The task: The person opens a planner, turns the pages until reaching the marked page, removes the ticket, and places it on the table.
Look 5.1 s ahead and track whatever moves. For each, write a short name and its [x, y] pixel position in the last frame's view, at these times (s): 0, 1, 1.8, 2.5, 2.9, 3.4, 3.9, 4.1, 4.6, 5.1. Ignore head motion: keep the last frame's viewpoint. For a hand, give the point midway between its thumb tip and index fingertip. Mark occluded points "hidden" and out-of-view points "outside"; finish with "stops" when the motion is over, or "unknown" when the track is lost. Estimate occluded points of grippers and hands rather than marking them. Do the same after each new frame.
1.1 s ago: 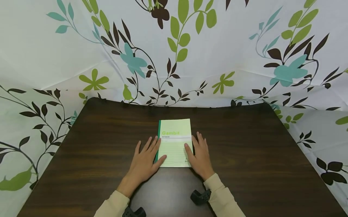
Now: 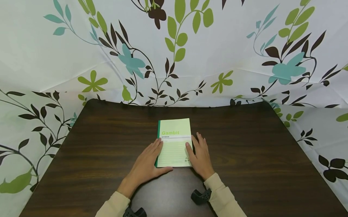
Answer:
green notebook planner: [175, 143] [174, 143] [168, 142] [159, 141] [157, 141] stops
left hand: [165, 156] [164, 160] [145, 146] [128, 143] [149, 149] [160, 157] [156, 157] stops

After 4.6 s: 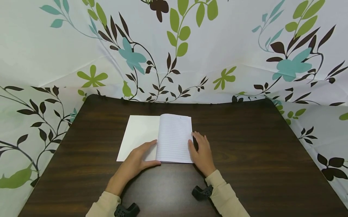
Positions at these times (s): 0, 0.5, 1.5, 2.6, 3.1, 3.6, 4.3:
left hand: [156, 154] [155, 154] [125, 137] [148, 148] [149, 149] unknown
right hand: [189, 138] [186, 140] [170, 137] [177, 146] [186, 144] [186, 144] [173, 153]

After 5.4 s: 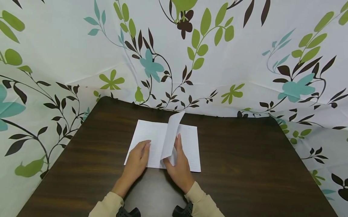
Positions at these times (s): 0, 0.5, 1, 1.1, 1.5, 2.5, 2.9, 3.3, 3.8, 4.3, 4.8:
left hand: [146, 145] [129, 134] [160, 154] [160, 155] [160, 155] [159, 155] [145, 144] [115, 133] [159, 150] [159, 153] [159, 155]
right hand: [168, 147] [153, 160] [162, 160] [166, 159] [190, 151] [192, 155] [189, 148] [156, 160] [155, 165] [176, 143] [182, 135]

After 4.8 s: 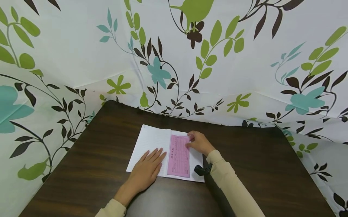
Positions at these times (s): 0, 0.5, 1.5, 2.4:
pink paper ticket: [179, 156] [194, 153] hidden [222, 158]
left hand: [162, 161] [161, 161] [161, 160] [152, 156]
right hand: [186, 142] [203, 138] unknown

